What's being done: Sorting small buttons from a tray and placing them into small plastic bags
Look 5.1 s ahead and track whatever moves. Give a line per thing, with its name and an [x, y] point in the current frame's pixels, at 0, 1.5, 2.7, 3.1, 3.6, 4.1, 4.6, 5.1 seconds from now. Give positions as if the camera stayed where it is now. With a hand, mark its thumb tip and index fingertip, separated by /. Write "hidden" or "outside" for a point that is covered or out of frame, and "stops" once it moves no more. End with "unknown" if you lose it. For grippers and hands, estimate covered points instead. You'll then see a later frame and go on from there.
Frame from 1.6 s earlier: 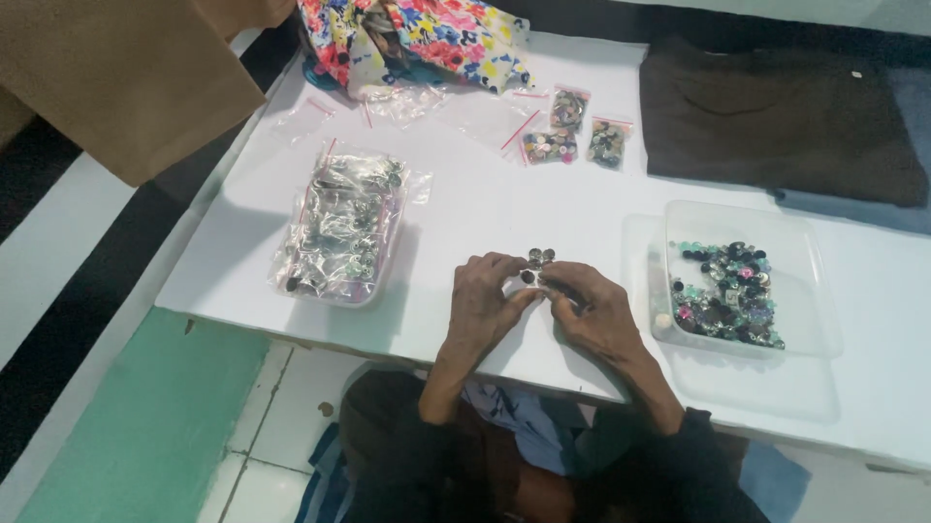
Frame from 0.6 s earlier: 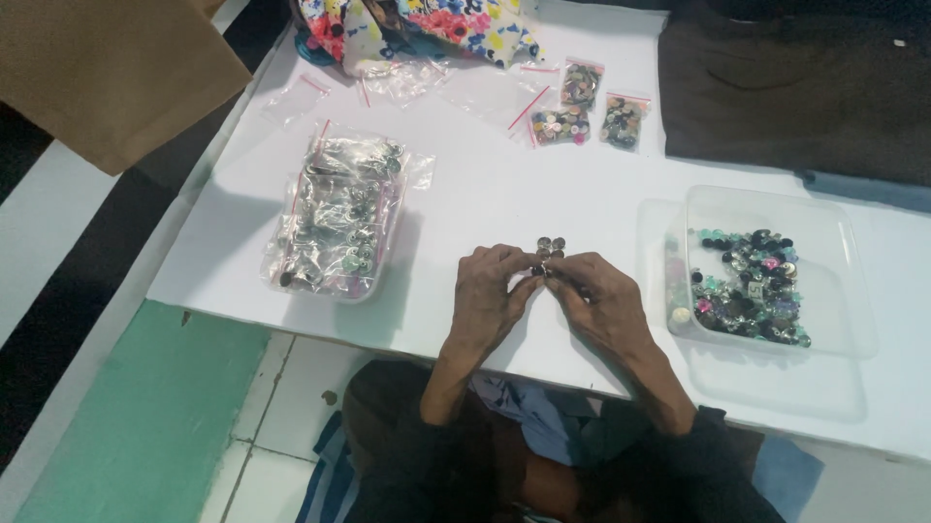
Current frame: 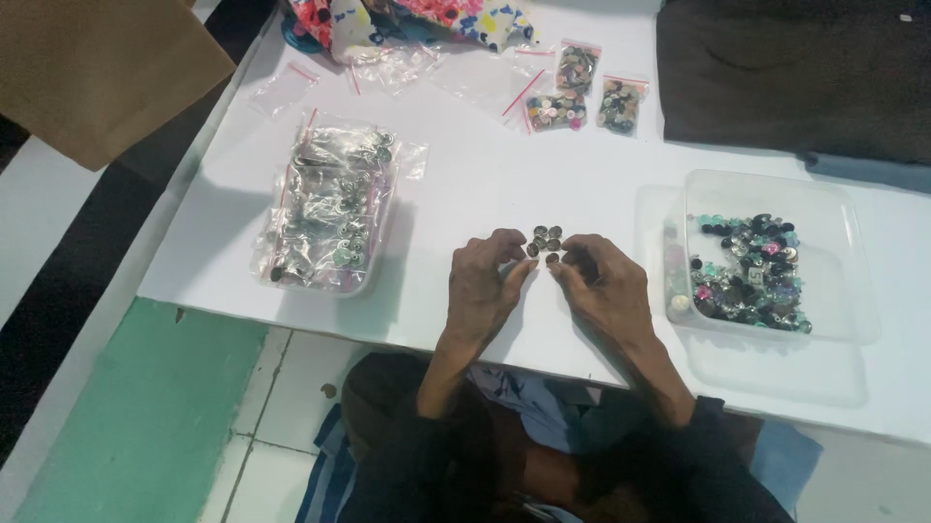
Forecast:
left hand: [534, 260]/[528, 242] [731, 256]/[754, 247] [729, 207]/[760, 195] [732, 214]/[780, 196] [735, 218]/[774, 204] [769, 239]/[799, 209] [754, 231]/[775, 226] [746, 224]/[765, 223]
right hand: [555, 262]/[566, 247] [779, 230]/[767, 226] [792, 243]/[770, 241] [771, 255]/[754, 248] [777, 248]/[760, 245] [796, 230]/[763, 234] [806, 236]/[784, 241] [814, 230]/[793, 227]

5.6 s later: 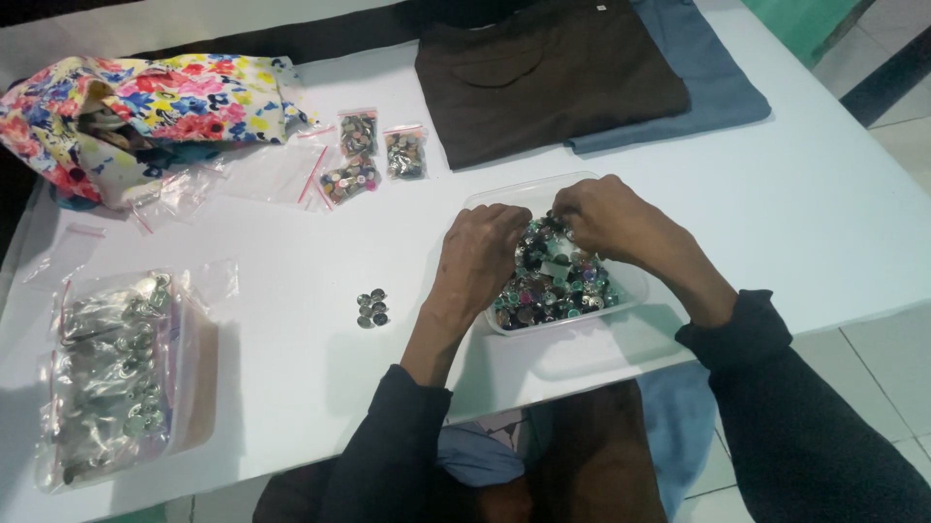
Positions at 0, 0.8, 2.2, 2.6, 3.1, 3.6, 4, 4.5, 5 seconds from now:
left hand: [519, 231]/[533, 224] [518, 231]/[531, 224] [514, 229]/[528, 218] [524, 223]/[536, 213] [517, 235]/[519, 220] [356, 349]/[355, 342] [355, 353]/[340, 331] [359, 340]/[350, 321] [350, 347]/[337, 323]
right hand: [570, 214]/[556, 214] [558, 273]/[556, 257] [544, 251]/[546, 249] [543, 224]/[528, 214] [533, 227]/[522, 212] [393, 334]/[384, 328] [382, 336]/[378, 312] [380, 329]/[380, 301] [379, 317]/[388, 291]

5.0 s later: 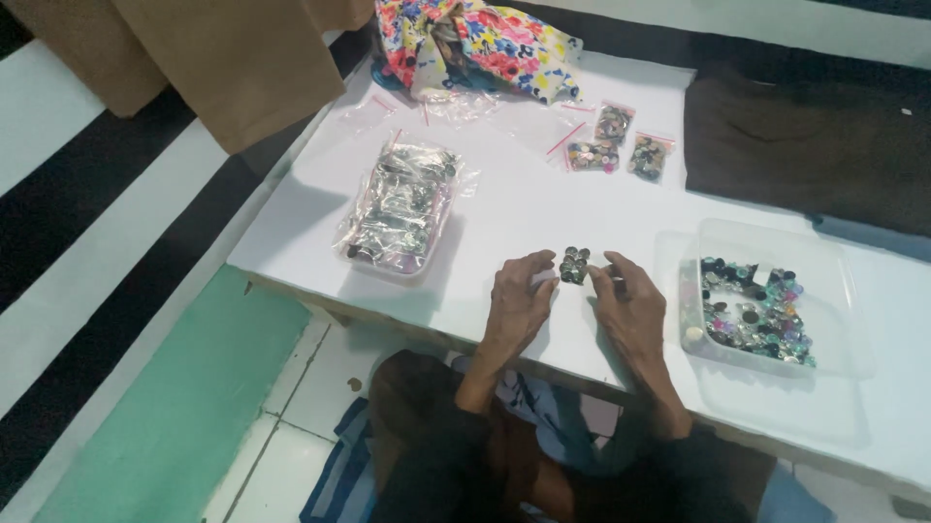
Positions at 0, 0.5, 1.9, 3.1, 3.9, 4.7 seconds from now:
small clear zip bag: hidden hidden [564, 171] [613, 254] [590, 283] [623, 293]
left hand: [553, 279]/[553, 255] [501, 230]/[489, 200] [510, 225]/[509, 213] [594, 286]/[601, 281] [572, 266]/[582, 261] [618, 301]/[644, 255]
right hand: [594, 267]/[606, 253] [493, 203]/[493, 185] [569, 194]/[553, 195] [593, 277]/[592, 268] [604, 295]/[588, 287] [640, 299]/[631, 287]

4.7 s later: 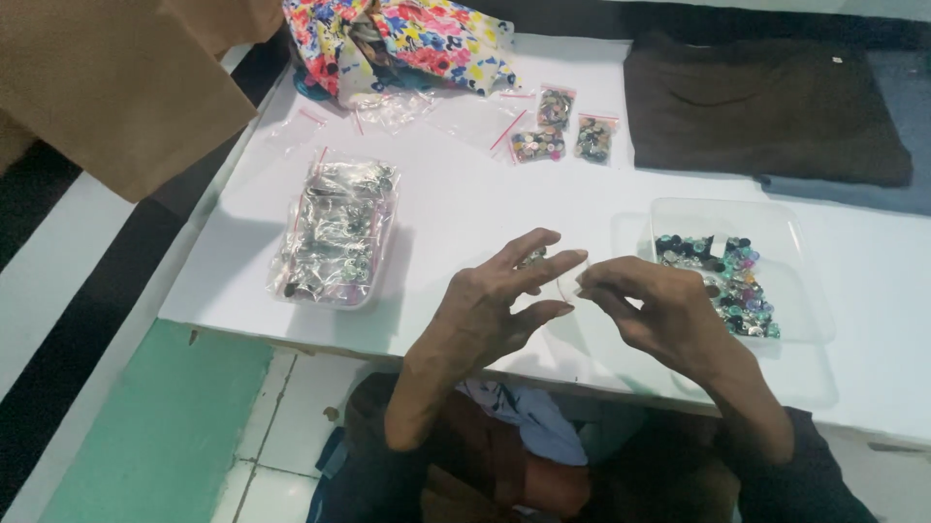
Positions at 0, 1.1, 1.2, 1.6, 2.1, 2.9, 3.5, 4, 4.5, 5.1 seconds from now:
small clear zip bag: [572, 291] [473, 262] [475, 260] [484, 259] [495, 265] [484, 262] [507, 268] [493, 267] [482, 266] [489, 264]
left hand: [565, 303]/[582, 253] [457, 263]/[461, 255] [466, 261]/[468, 252] [473, 255]/[477, 245] [481, 246]/[485, 234] [470, 253]/[468, 237] [494, 256]/[498, 243] [485, 254]/[483, 241] [473, 254]/[471, 243] [479, 250]/[475, 239]
right hand: [590, 294]/[579, 284] [544, 254]/[537, 241] [548, 256]/[540, 244] [537, 254]/[529, 239] [535, 233]/[524, 214] [544, 264]/[540, 251] [550, 246]/[543, 233] [522, 222]/[512, 205] [536, 263]/[526, 252] [519, 224]/[505, 205]

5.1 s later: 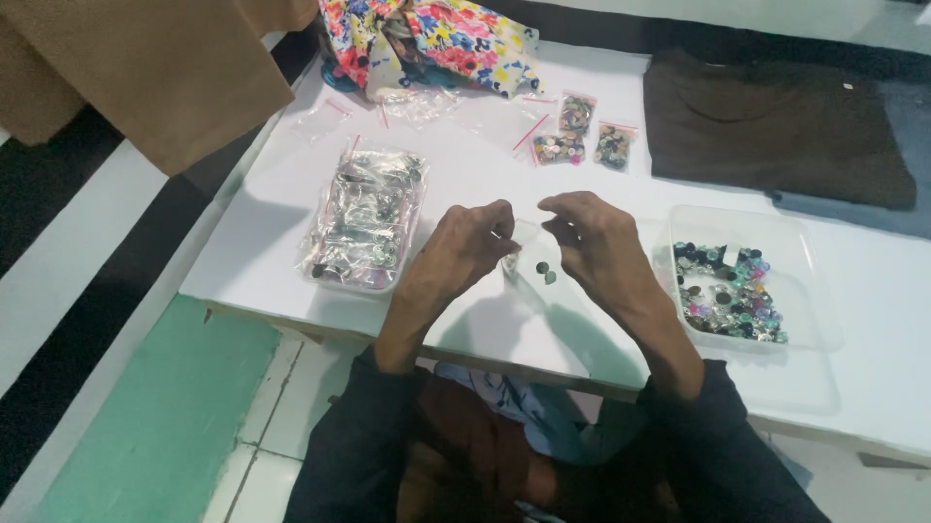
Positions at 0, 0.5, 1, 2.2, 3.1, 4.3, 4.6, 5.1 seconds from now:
small clear zip bag: [519, 261] [514, 262] [520, 258] [519, 258] [530, 264] [379, 185] [385, 188] [385, 191]
dark round button: [541, 267] [560, 250] hidden hidden hidden hidden hidden hidden
left hand: [510, 248]/[508, 237] [505, 248]/[504, 237] [514, 252]/[513, 240] [530, 229]/[525, 228] [539, 244]/[536, 235] [358, 204]/[337, 185] [356, 195]/[351, 170] [347, 195]/[353, 170]
right hand: [552, 224]/[539, 205] [561, 255]/[553, 242] [534, 232]/[521, 212] [532, 229]/[526, 229] [543, 226]/[534, 226] [407, 190]/[425, 168] [407, 210]/[403, 189] [405, 217]/[406, 189]

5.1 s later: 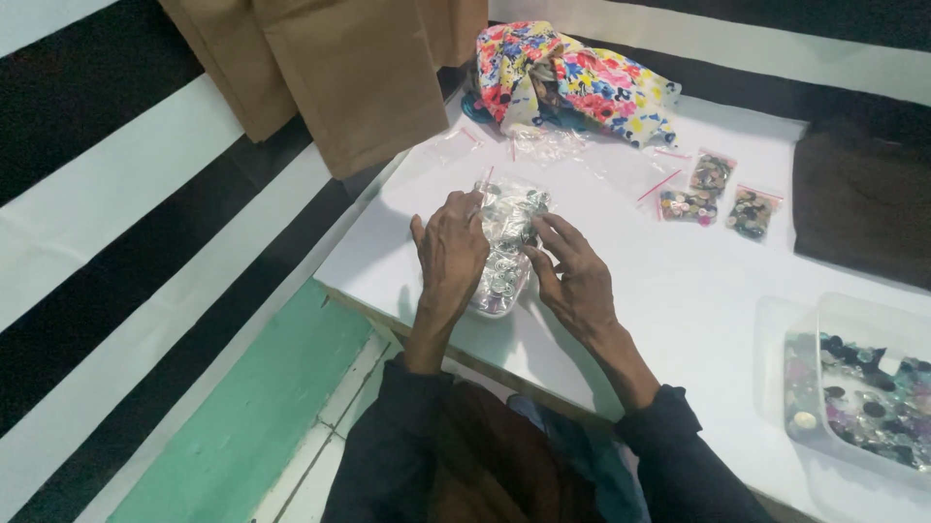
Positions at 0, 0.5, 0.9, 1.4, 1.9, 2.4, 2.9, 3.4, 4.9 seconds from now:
left hand: [473, 215]/[483, 194] [502, 218]/[510, 206] [716, 320]/[735, 308] [830, 364]/[848, 348] [817, 366]/[822, 363] [864, 350]/[869, 344] [846, 336]/[879, 317] [844, 327]/[874, 323] [868, 403]/[906, 388]
right hand: [526, 246]/[531, 220] [563, 264]/[568, 248] [738, 318]/[738, 310] [901, 357]/[894, 342] [883, 388]/[875, 387] [912, 363]/[889, 348] [873, 383]/[856, 375] [844, 377]/[843, 359] [866, 431]/[864, 415]

